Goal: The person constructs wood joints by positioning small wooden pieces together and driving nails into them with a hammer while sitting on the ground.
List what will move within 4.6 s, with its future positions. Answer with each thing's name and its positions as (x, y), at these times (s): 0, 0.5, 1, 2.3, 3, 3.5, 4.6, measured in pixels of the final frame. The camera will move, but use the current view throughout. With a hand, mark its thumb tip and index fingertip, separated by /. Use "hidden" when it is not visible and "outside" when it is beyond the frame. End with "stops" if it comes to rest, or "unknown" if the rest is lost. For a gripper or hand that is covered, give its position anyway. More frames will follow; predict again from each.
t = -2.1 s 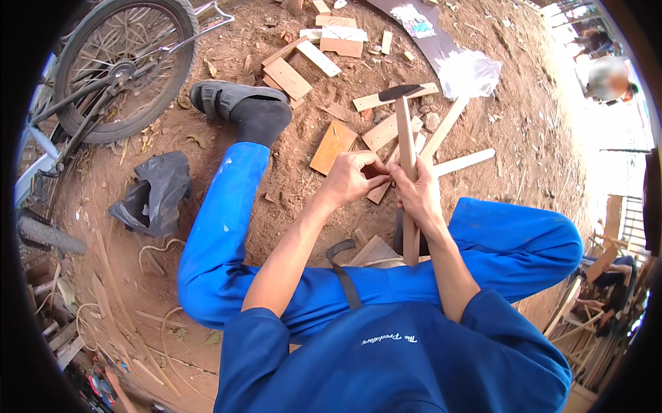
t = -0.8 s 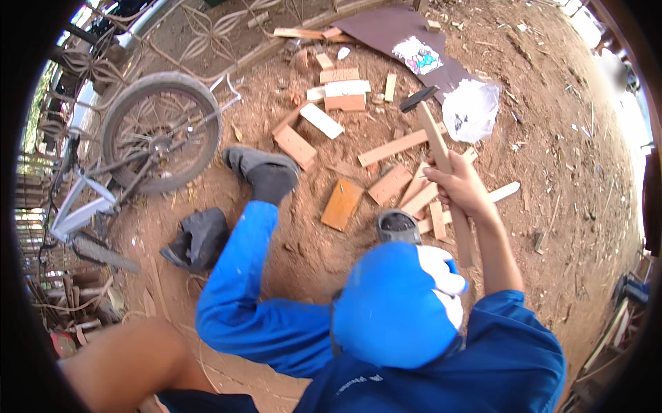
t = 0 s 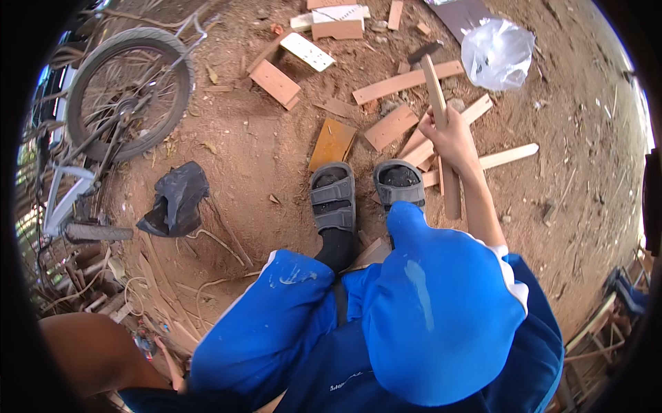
hammer with wooden handle: (437, 101) (410, 108) (389, 123) (401, 118) stops
orange-brown wooden block: (332, 145) (332, 145) (326, 150) (321, 159) (309, 157) (263, 147) (257, 136)
wooden assembly of slats nailed to a block: (289, 67) (289, 67) (289, 67) (289, 67) (289, 67) (289, 67) (281, 92)
left hand: (88, 170)/(92, 129) (276, 128)/(279, 119) (324, 148)/(313, 133) (311, 179)/(306, 163) (306, 186)/(297, 169) (240, 164)/(228, 158) (253, 91)/(248, 87)
right hand: (423, 128)/(431, 120) (402, 138)/(412, 132) (383, 148)/(393, 142) (389, 146)/(396, 136) (390, 144)/(395, 131) (388, 140)/(395, 131) (393, 138)/(401, 133)

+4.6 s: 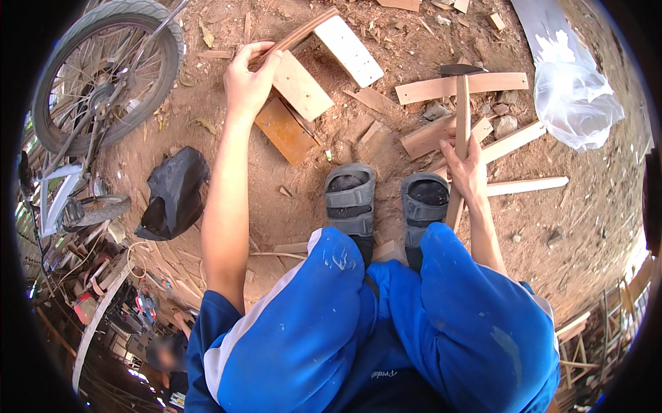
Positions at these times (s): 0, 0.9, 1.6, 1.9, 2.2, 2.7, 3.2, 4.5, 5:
hammer with wooden handle: (462, 119) (464, 119) (464, 119) (468, 121) (470, 118) (503, 112) (488, 132) (448, 150) (436, 148)
wooden assembly of slats nailed to a block: (319, 62) (354, 78) (371, 52) (360, 73) (355, 74) (367, 86) (382, 93) (371, 92) (371, 102)
left hand: (279, 54)/(271, 45) (337, 52)/(339, 28) (354, 5)/outside (328, 39)/(347, 23) (321, 38)/(342, 28) (373, 105)/(369, 61) (396, 115)/(358, 53) (348, 109)/(319, 53) (342, 86)/(367, 65)
right hand: (444, 144)/(452, 137) (445, 141)/(452, 135) (447, 142)/(453, 135) (451, 145)/(457, 143) (464, 139)/(459, 143) (487, 146)/(477, 142) (472, 162)/(469, 161) (447, 185)/(444, 190) (440, 189)/(436, 185)

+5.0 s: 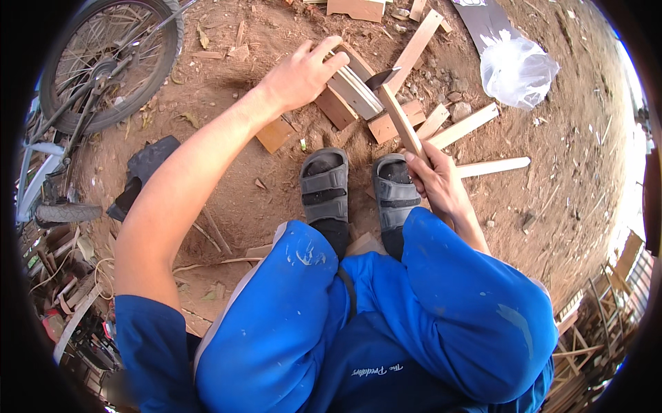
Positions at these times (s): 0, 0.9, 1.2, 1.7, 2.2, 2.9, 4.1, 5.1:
hammer with wooden handle: (401, 122) (417, 122) (428, 112) (408, 134) (402, 132) (411, 114) (389, 133) (392, 143)
wooden assembly of slats nailed to a block: (343, 88) (346, 94) (342, 103) (336, 107) (334, 109) (329, 114) (330, 112) (341, 123)
left hand: (319, 77)/(340, 57) (338, 67)/(350, 56) (329, 77)/(348, 64) (311, 101)/(314, 82) (304, 109)/(308, 83) (296, 112)/(297, 92) (297, 111)/(300, 86) (335, 121)/(354, 102)
right hand: (409, 156)/(405, 158) (422, 151)/(429, 156) (428, 146)/(429, 148) (412, 158)/(413, 175) (411, 157)/(412, 167) (417, 149)/(414, 149) (404, 153)/(410, 165) (404, 163)/(403, 169)

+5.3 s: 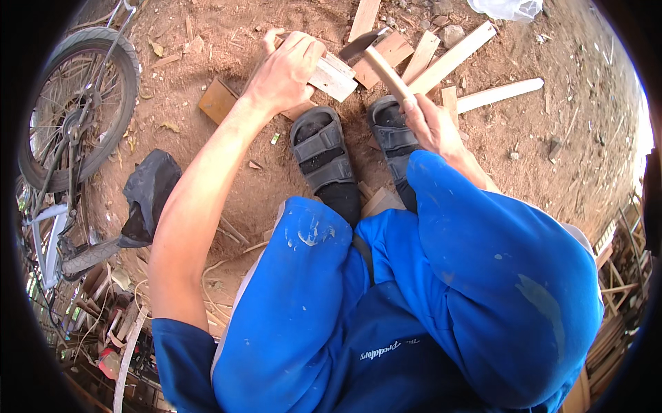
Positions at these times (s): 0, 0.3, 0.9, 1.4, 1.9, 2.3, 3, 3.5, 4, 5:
hammer with wooden handle: (388, 75) (406, 82) (413, 79) (412, 85) (380, 96) (379, 99) (358, 55) (353, 69) (355, 81) (374, 94)
wooden assembly of slats nailed to a block: (317, 78) (317, 78) (317, 82) (314, 80) (305, 84) (299, 78) (291, 78) (292, 74) (291, 78) (268, 101)
left hand: (305, 75)/(320, 52) (301, 70)/(322, 52) (299, 69)/(320, 52) (297, 77)/(315, 58) (282, 74)/(304, 61) (295, 98)/(299, 65) (291, 70)/(257, 41) (297, 69)/(258, 39) (293, 73)/(258, 43) (271, 112)/(231, 84)
right hand: (407, 103)/(406, 110) (414, 109)/(414, 106) (419, 113)/(422, 115) (415, 117)/(416, 115) (400, 121)/(404, 112) (394, 127)/(409, 131) (386, 85)/(396, 85) (382, 96)/(394, 92) (383, 107)/(392, 103) (407, 118)/(408, 96)

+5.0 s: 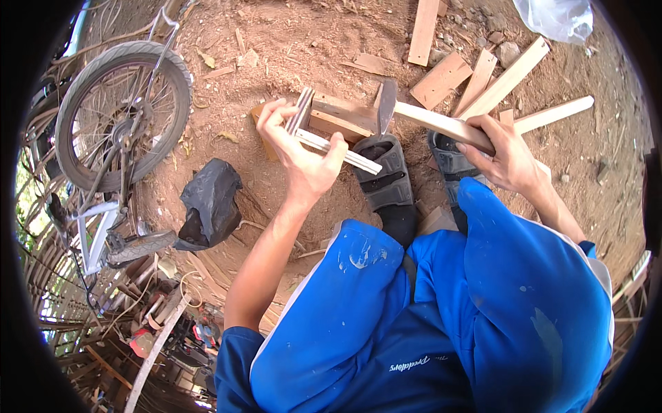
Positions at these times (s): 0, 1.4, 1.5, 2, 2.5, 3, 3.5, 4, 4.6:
hammer with wooden handle: (434, 121) (424, 124) (434, 96) (391, 110) (508, 40) (461, 32) (395, 69) (370, 71) (383, 75)
wooden assembly of slats nailed to a block: (331, 126) (323, 111) (325, 112) (322, 128) (325, 58) (330, 63) (330, 65) (330, 65) (337, 60)
left hand: (334, 136)/(293, 109) (299, 109)/(293, 87) (298, 110)/(294, 86) (305, 119)/(292, 90) (298, 66)/(283, 63) (293, 76)/(294, 80) (297, 84)/(296, 85) (295, 79)/(297, 84) (298, 76)/(302, 82)
right hand: (466, 147)/(467, 123) (458, 149)/(462, 143) (472, 133)/(468, 131) (420, 139)/(420, 115) (491, 93)/(476, 89) (477, 88)/(469, 99) (426, 110)/(439, 114) (399, 114)/(421, 113) (405, 112)/(422, 111)

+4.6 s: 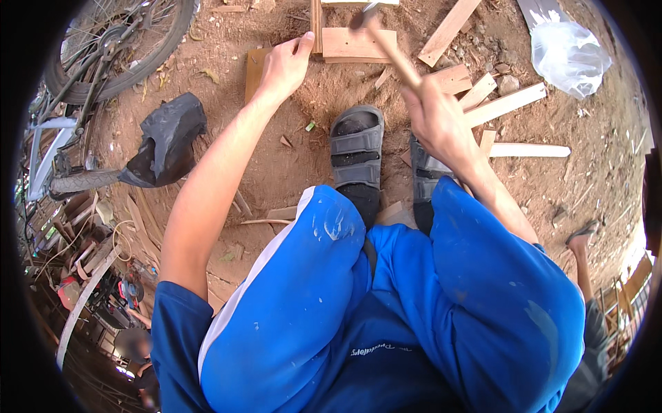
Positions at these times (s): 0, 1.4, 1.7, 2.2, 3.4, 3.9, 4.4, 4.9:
hammer with wooden handle: (395, 57) (468, 67) (452, 68) (415, 90) (415, 48) (436, 50) (414, 55) (456, 73)
wooden assembly of slats nailed to a block: (350, 33) (343, 42) (354, 64) (331, 67) (339, 65) (337, 67) (332, 69) (331, 37)
left hand: (308, 33)/(305, 44) (318, 43)/(317, 22) (331, 41)/(322, 51) (283, 22)/(304, 38) (318, 82)/(301, 55) (314, 81)/(300, 57) (316, 84)/(300, 58) (302, 34)/(290, 18)
right hand: (404, 96)/(419, 101) (448, 97)/(455, 95) (428, 103)/(441, 98) (426, 121)/(432, 121) (417, 75)/(431, 76) (421, 80)/(434, 81) (419, 82)/(433, 93) (442, 90)/(448, 100)

